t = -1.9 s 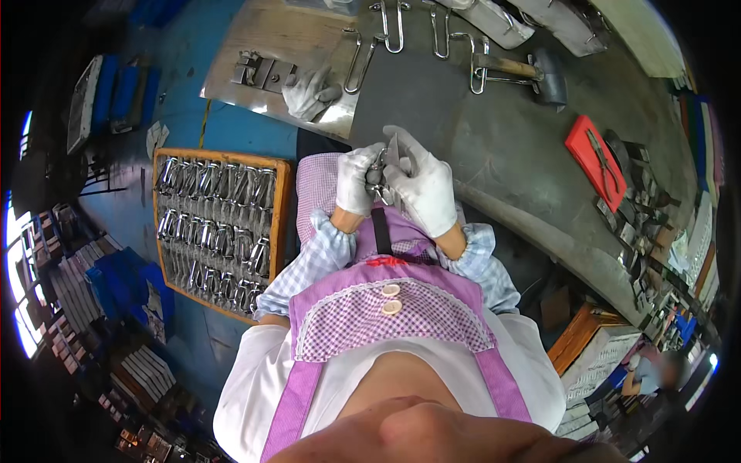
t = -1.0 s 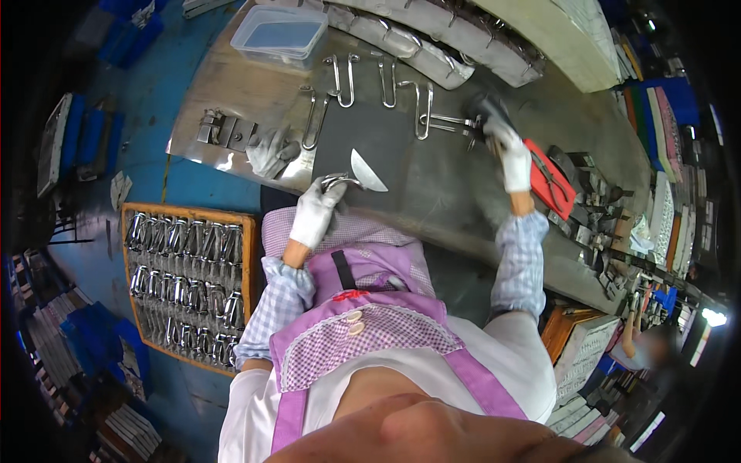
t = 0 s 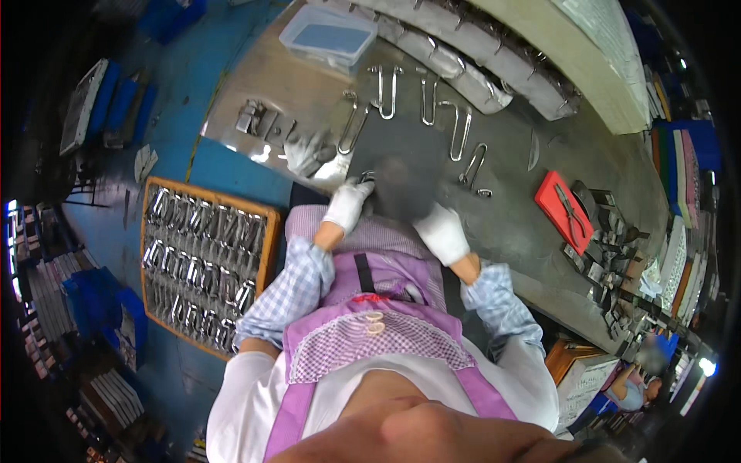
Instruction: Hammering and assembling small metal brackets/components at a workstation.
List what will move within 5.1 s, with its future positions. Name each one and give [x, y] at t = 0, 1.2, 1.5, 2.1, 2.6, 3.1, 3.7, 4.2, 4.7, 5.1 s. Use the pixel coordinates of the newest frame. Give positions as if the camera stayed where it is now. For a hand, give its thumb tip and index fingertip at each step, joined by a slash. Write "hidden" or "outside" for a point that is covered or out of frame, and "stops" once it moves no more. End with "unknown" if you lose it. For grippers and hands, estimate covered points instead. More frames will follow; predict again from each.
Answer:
black rubber mallet: [408, 191] [516, 215] [516, 215] [516, 215] [516, 215] [516, 215] [516, 215] [496, 179] [496, 195] [503, 202]
half-moon metal gauge plate: hidden [368, 217] [383, 182] [395, 166] [392, 166] [382, 173] [382, 173] [382, 173] [382, 173] [379, 180]
chrome U-shaped bracket: [366, 178] [357, 238] [342, 235] [150, 307] [182, 314] hidden hidden hidden hidden hidden
chrome U-shaped bracket: [475, 168] [475, 168] [475, 168] [475, 168] [475, 168] [463, 168] [438, 211] [357, 179] [370, 200] [349, 218]
left hand: [365, 196]/[369, 189] [355, 216]/[365, 214] [335, 216]/[344, 221] [151, 304]/[151, 306] [187, 309]/[187, 315] [226, 245]/[225, 236] [428, 224]/[427, 197] [353, 193]/[347, 181] [366, 210]/[362, 202] [341, 202]/[356, 213]
right hand: [413, 222]/[417, 203] [368, 236]/[362, 202] [381, 190]/[385, 164] [406, 165]/[409, 149] [405, 163]/[409, 149] [457, 175]/[463, 162] [461, 209]/[466, 196] [486, 199]/[477, 194] [498, 212]/[502, 205] [377, 198]/[385, 173]

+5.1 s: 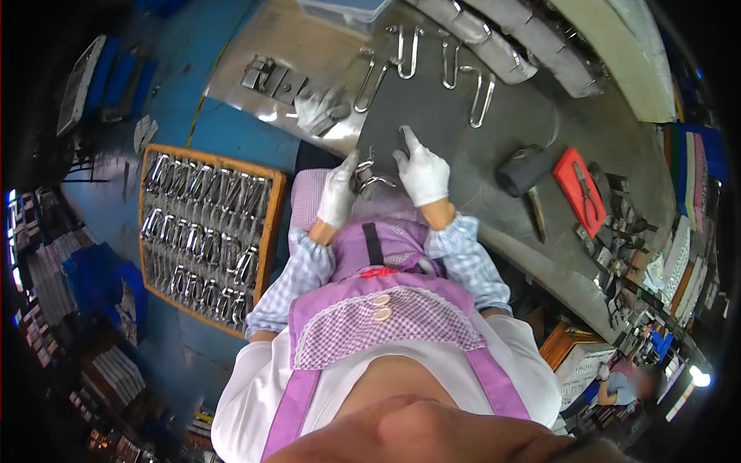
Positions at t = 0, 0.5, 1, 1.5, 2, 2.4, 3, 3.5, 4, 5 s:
black rubber mallet: [526, 177] [526, 177] [526, 177] [526, 177] [526, 177] [526, 177] [526, 177] [522, 172] [488, 118] [535, 145]
half-moon metal gauge plate: [402, 141] [390, 177] [382, 162] [428, 142] [421, 143] [414, 144] [435, 153] [435, 153] [435, 153] [394, 166]
chrome U-shaped bracket: [368, 177] [369, 203] [358, 199] [151, 254] [170, 263] hidden hidden hidden hidden hidden
chrome U-shaped bracket: [482, 98] [482, 98] [482, 98] [482, 98] [482, 98] [482, 98] [491, 97] [371, 130] [375, 135] [377, 190]
left hand: [361, 159]/[375, 173] [371, 195]/[372, 177] [350, 176]/[362, 180] [151, 250]/[156, 253] [173, 255]/[174, 264] [170, 263]/[171, 269] [354, 149]/[356, 140] [386, 139]/[374, 125] [375, 138]/[371, 146] [372, 160]/[381, 165]
right hand: [398, 159]/[408, 134] [385, 192]/[391, 156] [390, 167]/[392, 138] [446, 128]/[453, 111] [450, 129]/[455, 111] [438, 137]/[441, 120] [474, 105]/[478, 107] [531, 197]/[549, 189] [452, 165]/[462, 145] [392, 182]/[401, 144]

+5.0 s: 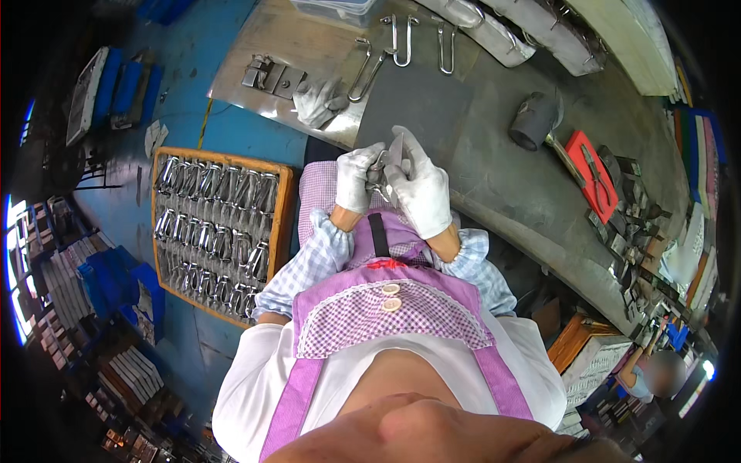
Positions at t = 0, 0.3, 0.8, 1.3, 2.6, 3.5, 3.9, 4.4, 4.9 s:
black rubber mallet: [538, 126] [538, 126] [538, 126] [538, 126] [538, 126] [540, 106] [534, 130] [544, 133] [544, 133]
half-moon metal gauge plate: [395, 152] [392, 159] [435, 121] [438, 115] hidden [426, 125] [426, 125] [400, 150] [391, 152]
chrome U-shaped bracket: [379, 177] [378, 184] [237, 210] [160, 261] hidden hidden hidden hidden hidden
chrome U-shaped bracket: [402, 41] [402, 41] [402, 41] [402, 41] [406, 55] [390, 123] [401, 146] [376, 170] [378, 177]
left hand: [373, 147]/[383, 152] [381, 168]/[387, 156] [231, 208]/[245, 210] [163, 255]/[164, 260] [359, 113]/[370, 102] [389, 127]/[388, 123] [403, 152]/[400, 149] [369, 138]/[378, 151] [374, 147]/[381, 160]
right hand: [393, 168]/[400, 129] [389, 181]/[387, 144] [443, 121]/[448, 103] [453, 116]/[454, 102] [403, 68]/[415, 53] [507, 145]/[503, 140] [536, 146]/[540, 139] [394, 159]/[405, 123] [387, 174]/[384, 133]

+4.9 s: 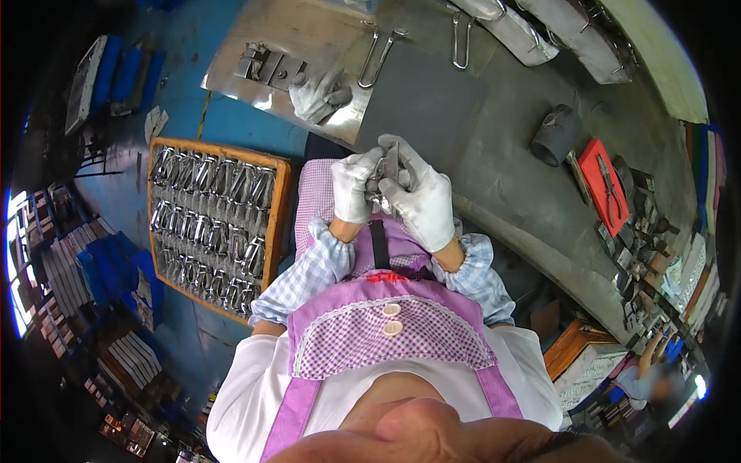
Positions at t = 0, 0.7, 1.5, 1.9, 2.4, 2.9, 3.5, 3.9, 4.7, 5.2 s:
black rubber mallet: [559, 140] [559, 140] [559, 140] [559, 140] [559, 140] [523, 114] [520, 132] [530, 136] stops
half-moon metal gauge plate: [391, 161] [424, 112] [411, 104] [414, 113] [418, 125] [418, 125] [418, 125] [404, 162] [383, 151] [431, 112]
chrome U-shaped bracket: [376, 185] [166, 276] hidden hidden hidden hidden hidden hidden hidden hidden
chrome U-shaped bracket: [375, 59] [375, 59] [375, 59] [393, 54] [370, 113] [381, 125] [381, 150] [371, 175] [361, 185] [156, 274]
left hand: [372, 153]/[381, 166] [170, 272]/[174, 273] [178, 274]/[175, 269] [175, 215]/[175, 207] [378, 132]/[386, 133] [381, 142]/[375, 139] [388, 164]/[381, 157] [359, 148]/[376, 153] [355, 159]/[366, 166] [151, 272]/[160, 269]
right hand: [386, 185]/[384, 139] [428, 115]/[433, 97] [408, 103]/[407, 85] [374, 85]/[384, 81] [523, 159]/[523, 132] [501, 144]/[497, 151] [514, 152]/[522, 146] [404, 161]/[413, 128] [391, 159]/[391, 124] [447, 108]/[446, 86]

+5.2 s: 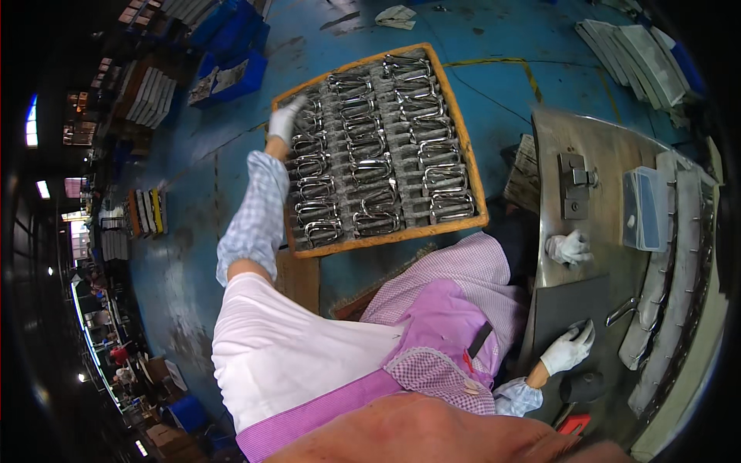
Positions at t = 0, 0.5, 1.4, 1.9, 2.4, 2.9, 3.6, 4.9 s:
black rubber mallet: [580, 389] [580, 389] [580, 389] [580, 389] [588, 369] [566, 398] [572, 396] [572, 396]
half-moon metal gauge plate: [578, 326] [580, 323] [575, 328] [575, 328] [575, 328] [575, 328] [555, 333] [570, 334]
chrome U-shaped bracket: [621, 311] [621, 311] [623, 305] [563, 307] [576, 310] [555, 320] [524, 320] [378, 159]
left hand: [303, 100]/[307, 107] [287, 107]/[288, 105] [460, 180]/[472, 181] [575, 301]/[576, 298] [566, 309]/[564, 295] [554, 319]/[550, 314] [535, 311]/[541, 308] [377, 163]/[378, 157]
right hand: [579, 330]/[593, 322] [579, 332]/[595, 323] [613, 310]/[619, 318] [574, 357]/[591, 349] [576, 382]/[575, 379] [562, 405]/[565, 402] [542, 339]/[570, 325] [553, 281]/[557, 269]

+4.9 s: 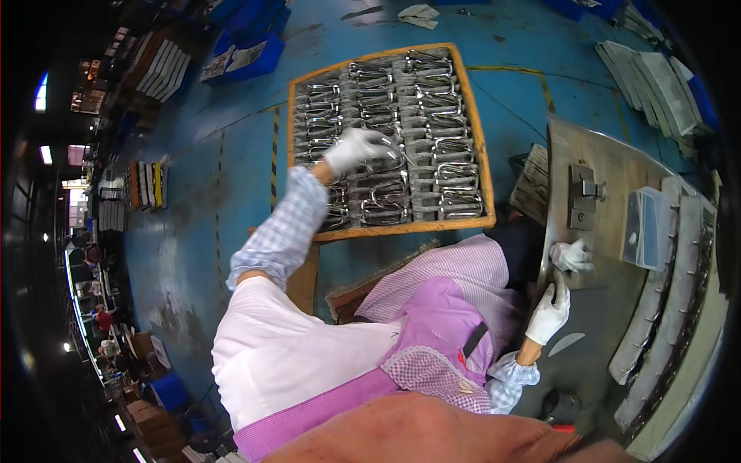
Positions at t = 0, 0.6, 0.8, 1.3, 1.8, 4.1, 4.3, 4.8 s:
chrome U-shaped bracket: [394, 150] [294, 83] [306, 74] [317, 79] hidden hidden hidden hidden
orange tray of chrome brackets: [384, 141] [384, 141] [384, 141] [384, 141] [390, 145] [402, 164] [401, 162] [397, 156]
left hand: [392, 153]/[394, 149] [289, 84]/[293, 81] [299, 79]/[305, 74] [305, 83]/[313, 77] [295, 122]/[289, 122] [308, 187]/[307, 186] [309, 185]/[308, 184] [317, 207]/[318, 209]
right hand: [554, 288]/[559, 276] [522, 281]/[523, 268] [512, 276]/[512, 264] [500, 268]/[501, 259] [497, 272]/[499, 264] [471, 144]/[479, 151] [464, 140]/[473, 147] [454, 123]/[463, 130]

